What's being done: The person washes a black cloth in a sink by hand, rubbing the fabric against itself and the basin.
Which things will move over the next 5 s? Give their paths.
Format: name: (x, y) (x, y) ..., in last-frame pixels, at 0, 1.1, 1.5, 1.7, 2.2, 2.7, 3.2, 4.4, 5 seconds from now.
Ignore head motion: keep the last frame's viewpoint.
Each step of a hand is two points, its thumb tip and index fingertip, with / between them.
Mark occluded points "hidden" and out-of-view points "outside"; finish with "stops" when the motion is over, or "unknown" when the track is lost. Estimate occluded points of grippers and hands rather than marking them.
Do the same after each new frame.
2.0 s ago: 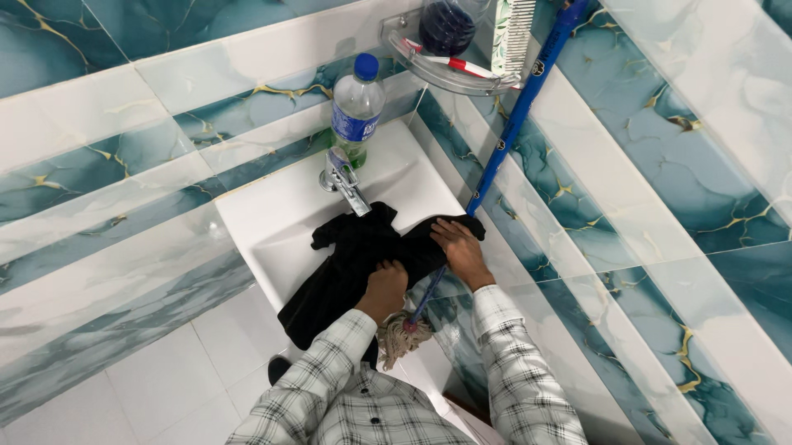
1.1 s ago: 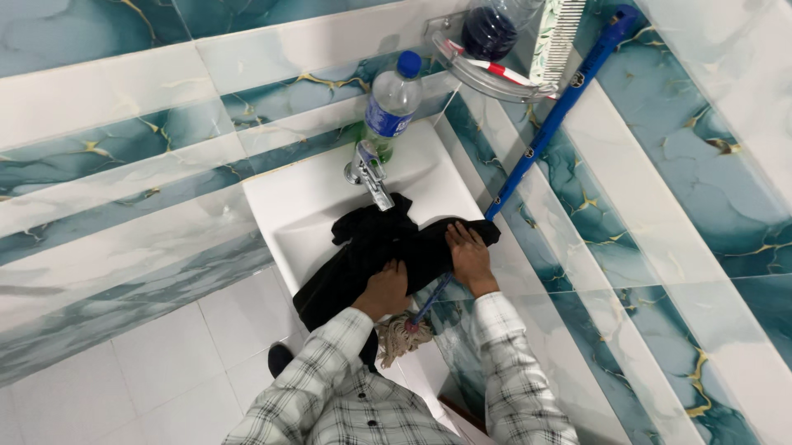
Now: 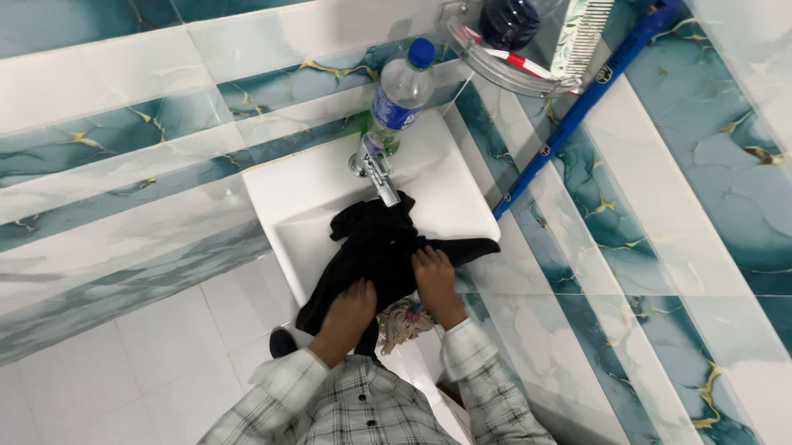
black cloth: (374, 260) (354, 262) (380, 252) (378, 254) (359, 259) (340, 254) (340, 257) (326, 244) (336, 253)
left hand: (359, 310)/(367, 282) (331, 332)/(339, 302) (405, 292)/(412, 260) (381, 299)/(389, 272) (342, 315)/(322, 294) (304, 242)/(275, 219) (304, 243)/(265, 223) (304, 239)/(262, 207) (337, 300)/(295, 275)
right hand: (418, 272)/(413, 256) (372, 299)/(366, 284) (465, 243)/(457, 229) (449, 262)/(444, 236) (389, 295)/(382, 269) (362, 309)/(358, 279) (381, 307)/(368, 280) (344, 316)/(333, 290) (367, 317)/(366, 282)

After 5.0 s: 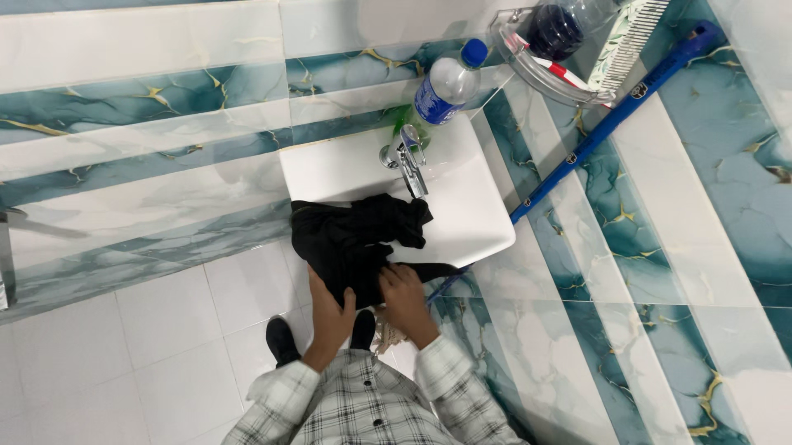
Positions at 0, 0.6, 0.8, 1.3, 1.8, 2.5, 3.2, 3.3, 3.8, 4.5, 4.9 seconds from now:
black cloth: (353, 244) (385, 251) (377, 245) (421, 238) (369, 256) (411, 259) (431, 247) (429, 245) (439, 223) (435, 216) (436, 216)
left hand: (351, 289)/(312, 261) (379, 297)/(385, 271) (352, 303)/(367, 275) (449, 276)/(452, 248) (368, 298)/(375, 274) (391, 301)/(397, 271) (365, 273)/(361, 265) (365, 272)/(363, 265) (372, 268)/(362, 264) (374, 269)/(364, 270) (373, 274)/(363, 277)
right hand: (378, 309)/(380, 274) (442, 281)/(453, 247) (406, 290)/(402, 266) (492, 244)/(487, 230) (407, 280)/(405, 263) (462, 289)/(483, 271) (473, 245)/(499, 221) (474, 239)/(494, 210) (471, 157)/(485, 132) (466, 164)/(462, 131) (456, 167)/(456, 130)

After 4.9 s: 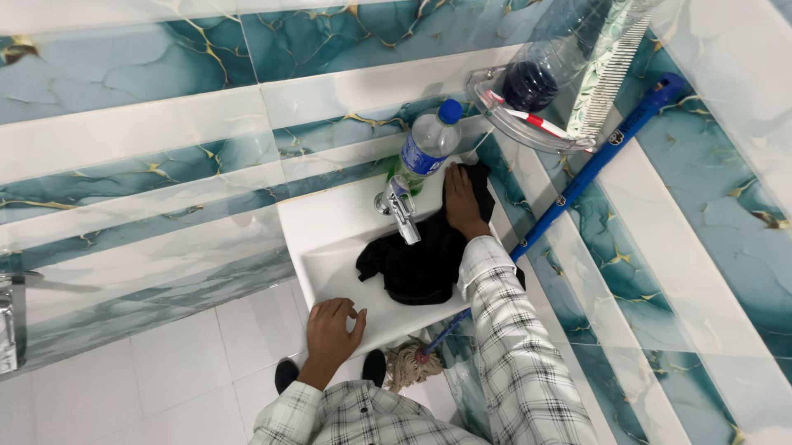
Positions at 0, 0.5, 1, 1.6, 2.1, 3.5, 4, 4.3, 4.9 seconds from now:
black cloth: (431, 252) (430, 251) (426, 251) (426, 256) (423, 254) (427, 257) (426, 259) (427, 264) (414, 274)
right hand: (450, 204)/(447, 170) (450, 203)/(451, 166) (448, 193)/(447, 161) (435, 218)/(435, 182) (437, 214)/(445, 170) (471, 224)/(496, 200) (464, 233)/(476, 203) (448, 277)/(475, 257) (444, 282)/(457, 271)

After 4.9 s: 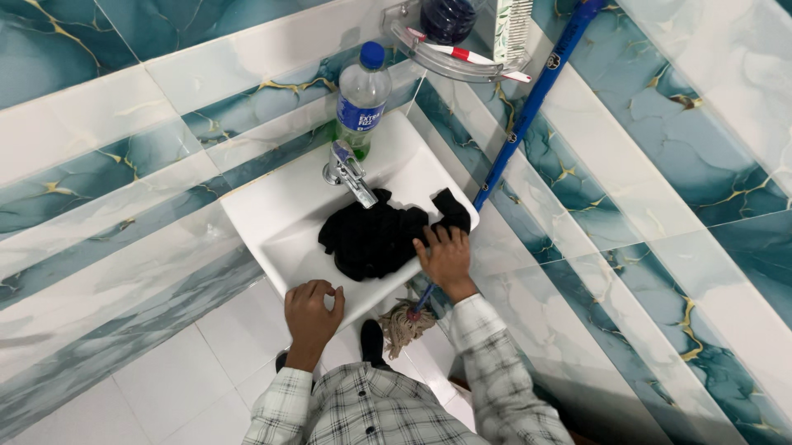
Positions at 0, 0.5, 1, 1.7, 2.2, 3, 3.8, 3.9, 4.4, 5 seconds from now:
black cloth: (384, 237) (381, 239) (369, 246) (377, 245) (341, 277) (337, 273) (336, 270) (329, 266) (327, 255) (331, 249)
left hand: (339, 286)/(331, 292) (337, 285)/(333, 289) (338, 285)/(331, 290) (327, 287)/(326, 288) (296, 319)/(297, 324) (313, 303)/(292, 294) (294, 257)/(251, 240) (288, 248)/(242, 223) (317, 234)/(289, 196) (304, 238)/(296, 202)
right hand: (414, 238)/(426, 226) (434, 235)/(438, 224) (412, 261)/(418, 243) (438, 249)/(441, 231) (305, 360)/(305, 323) (329, 327)/(331, 309) (357, 314)/(376, 264) (356, 312)/(376, 264) stops

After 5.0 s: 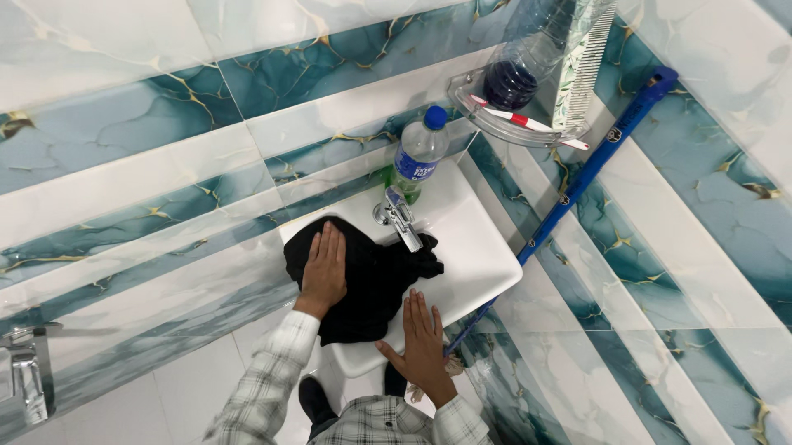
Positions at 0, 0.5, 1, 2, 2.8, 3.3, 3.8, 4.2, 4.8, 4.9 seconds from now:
black cloth: (365, 277) (360, 273) (366, 270) (362, 269) (367, 266) (354, 280) (356, 302) (354, 291) (374, 307) (371, 301)
left hand: (341, 263)/(339, 229) (333, 286)/(321, 241) (371, 254)/(374, 201) (366, 256)/(358, 203) (371, 252)/(371, 198) (321, 279)/(287, 257) (356, 344)/(333, 314) (326, 291)/(304, 268) (366, 359)/(339, 325) (382, 368)/(361, 328)
right hand: (377, 342)/(410, 298) (380, 341)/(411, 299) (381, 339)/(411, 298) (381, 337)/(409, 300) (381, 333)/(409, 298) (378, 333)/(406, 298) (386, 330)/(406, 296) (376, 340)/(396, 304) (437, 333)/(429, 297) (407, 341)/(388, 315)

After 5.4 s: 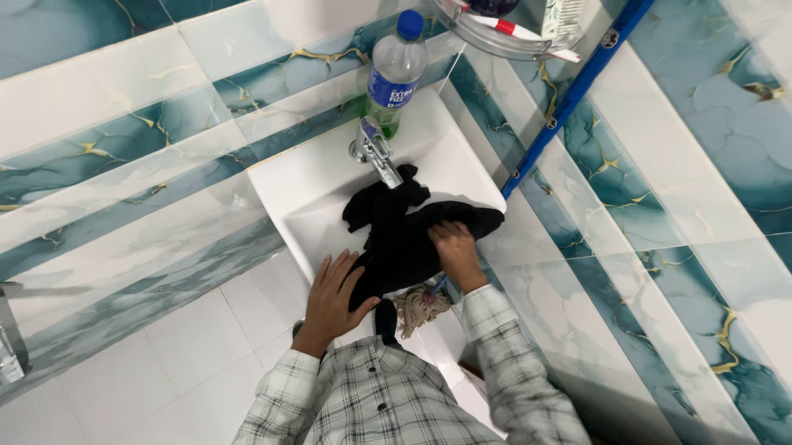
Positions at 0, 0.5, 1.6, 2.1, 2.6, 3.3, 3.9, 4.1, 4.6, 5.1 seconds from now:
left hand: (379, 299)/(361, 268) (371, 281)/(357, 261) (367, 278)/(354, 261) (367, 275)/(355, 260) (366, 275)/(355, 260) (359, 269)/(354, 261) stops
right hand: (437, 242)/(429, 229) (464, 230)/(454, 219) (454, 235)/(445, 223) (422, 268)/(409, 254) (398, 278)/(388, 262) (400, 272)/(390, 262) (414, 267)/(404, 254) (468, 237)/(461, 216) (456, 232)/(449, 221) (427, 261)/(417, 243)

